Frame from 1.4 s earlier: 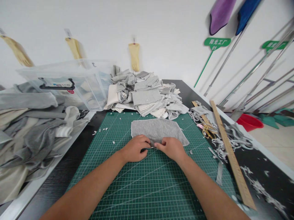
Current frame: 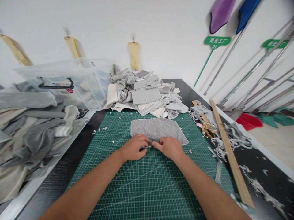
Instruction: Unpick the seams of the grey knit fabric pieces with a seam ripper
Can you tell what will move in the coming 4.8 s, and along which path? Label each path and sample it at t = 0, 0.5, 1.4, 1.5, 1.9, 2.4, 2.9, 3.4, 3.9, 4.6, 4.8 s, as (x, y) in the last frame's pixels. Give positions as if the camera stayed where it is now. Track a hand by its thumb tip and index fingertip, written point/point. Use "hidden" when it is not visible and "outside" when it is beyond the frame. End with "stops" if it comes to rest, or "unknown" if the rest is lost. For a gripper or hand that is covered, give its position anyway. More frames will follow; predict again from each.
small metal seam ripper: (148, 147) (147, 147) hidden hidden hidden (152, 148) stops
right hand: (153, 142)/(162, 146) (152, 143)/(161, 144) (159, 141)/(168, 143) (160, 141)/(169, 144) (160, 140)/(169, 146) (159, 142)/(168, 147) stops

